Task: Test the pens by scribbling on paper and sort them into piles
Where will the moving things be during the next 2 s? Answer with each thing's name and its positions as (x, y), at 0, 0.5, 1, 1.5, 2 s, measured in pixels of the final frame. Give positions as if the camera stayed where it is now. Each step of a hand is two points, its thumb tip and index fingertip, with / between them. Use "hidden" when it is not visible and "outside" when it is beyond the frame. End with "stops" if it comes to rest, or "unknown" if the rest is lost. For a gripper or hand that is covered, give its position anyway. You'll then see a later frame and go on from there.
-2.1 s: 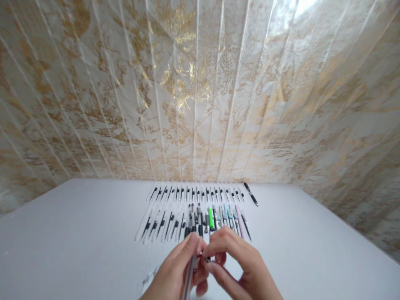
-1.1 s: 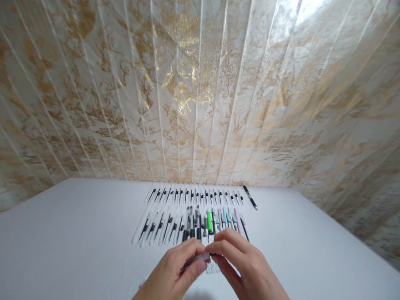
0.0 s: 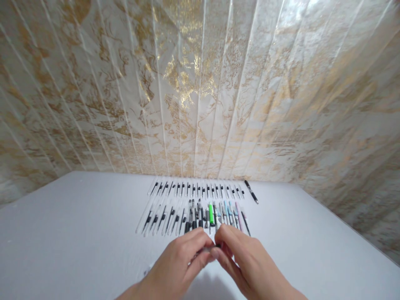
right hand: (214, 249)/(220, 259) (215, 240)/(228, 263) (213, 245)/(220, 256) (214, 241)/(228, 260) (209, 241)/(227, 261)

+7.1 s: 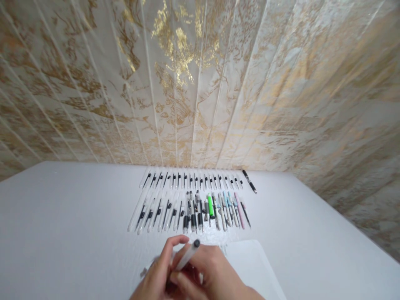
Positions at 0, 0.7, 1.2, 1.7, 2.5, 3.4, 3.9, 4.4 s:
clear gel pen: (186, 257) (224, 203) (253, 181) stops
clear gel pen: (135, 212) (135, 212) (135, 212) (135, 212) (135, 212) (157, 219) (170, 224) (212, 233)
left hand: (184, 283)/(187, 242) (190, 270)/(189, 240) unknown
right hand: (176, 275)/(171, 289) (223, 196)/(221, 206) (252, 179)/(253, 176) (262, 190)/(257, 190) (244, 216)/(239, 212) (245, 216)/(239, 213) (228, 231)/(217, 223) (278, 185)/(268, 200)

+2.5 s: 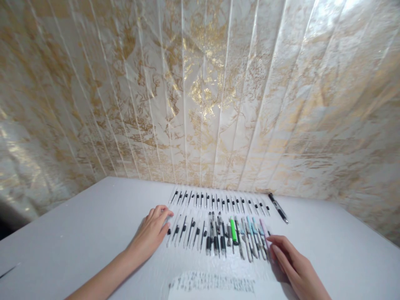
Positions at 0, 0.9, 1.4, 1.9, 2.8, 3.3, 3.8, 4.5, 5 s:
clear gel pen: (168, 227) (185, 234) (197, 240) (236, 257) (224, 252) (210, 232) (219, 235) (225, 248) (226, 251)
small black pen end plug: hidden hidden hidden hidden (227, 289) (237, 263) (246, 242) (248, 246) (249, 247)
left hand: (167, 221)/(174, 217) (148, 229)/(153, 233) (203, 245)/(196, 257) (243, 276)/(232, 282) (230, 238)/(227, 255) (218, 224)/(213, 236) (220, 240)/(212, 254) (222, 253)/(222, 265) (224, 256)/(219, 272)
right hand: (272, 246)/(267, 243) (273, 247)/(266, 243) (251, 252)/(240, 246) (294, 210)/(289, 226) (244, 256)/(239, 252) outside/(211, 293) (245, 242)/(240, 246) (251, 248)/(243, 249) (246, 243)/(249, 256)

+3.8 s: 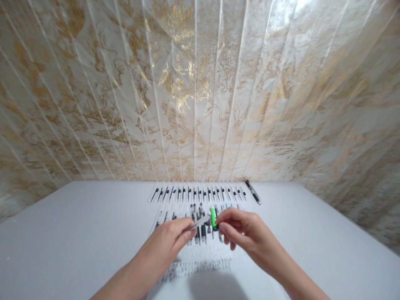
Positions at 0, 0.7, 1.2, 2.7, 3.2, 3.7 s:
clear gel pen: (196, 225) (201, 237) (202, 239) (204, 243) stops
small black pen end plug: (217, 227) (218, 230) (219, 231) (218, 239) hidden hidden
left hand: (196, 230)/(188, 244) (199, 241)/(199, 252) (200, 244)/(196, 259) (197, 247)/(198, 258) (198, 246)/(197, 256) (198, 247)/(199, 254)
right hand: (218, 228)/(215, 231) (223, 232)/(215, 234) (218, 228)/(221, 239) stops

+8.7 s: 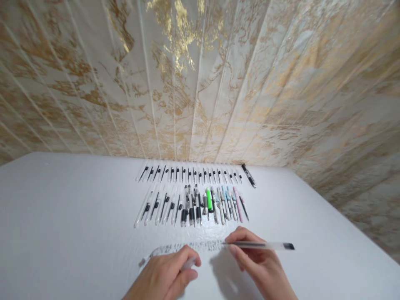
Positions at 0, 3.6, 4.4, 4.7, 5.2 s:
clear gel pen: (261, 246) (257, 176) stops
clear gel pen: (143, 208) (134, 205) (93, 228) (88, 222) (145, 225)
black ink refill: hidden hidden (121, 220) (124, 218) (201, 184)
left hand: (194, 267)/(196, 270) (107, 223)/(129, 213) (112, 204)/(101, 210) (101, 197)/(93, 205) (161, 203)/(167, 203)
right hand: (229, 241)/(227, 245) (223, 230)/(216, 223) (183, 238)/(170, 234) (120, 194)/(123, 192) (224, 185)/(220, 189)

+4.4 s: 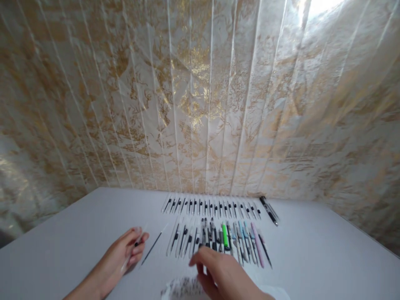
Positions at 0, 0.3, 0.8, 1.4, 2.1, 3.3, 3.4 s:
clear gel pen: (132, 253) (130, 246) (170, 252) (205, 248) (212, 257) (200, 253) (204, 261)
black ink refill: (152, 247) (154, 247) (214, 218) (233, 231) (220, 243) hidden hidden
left hand: (147, 231)/(139, 236) (142, 225)/(136, 231) (183, 232)/(187, 234) (206, 245)/(212, 247) (214, 248)/(220, 257) (204, 242)/(208, 245) (209, 254)/(214, 258)
right hand: (200, 274)/(189, 266) (153, 223)/(155, 222) (234, 219)/(230, 222) (249, 220)/(252, 229) (228, 235)/(224, 232) outside (227, 295)/(213, 291)

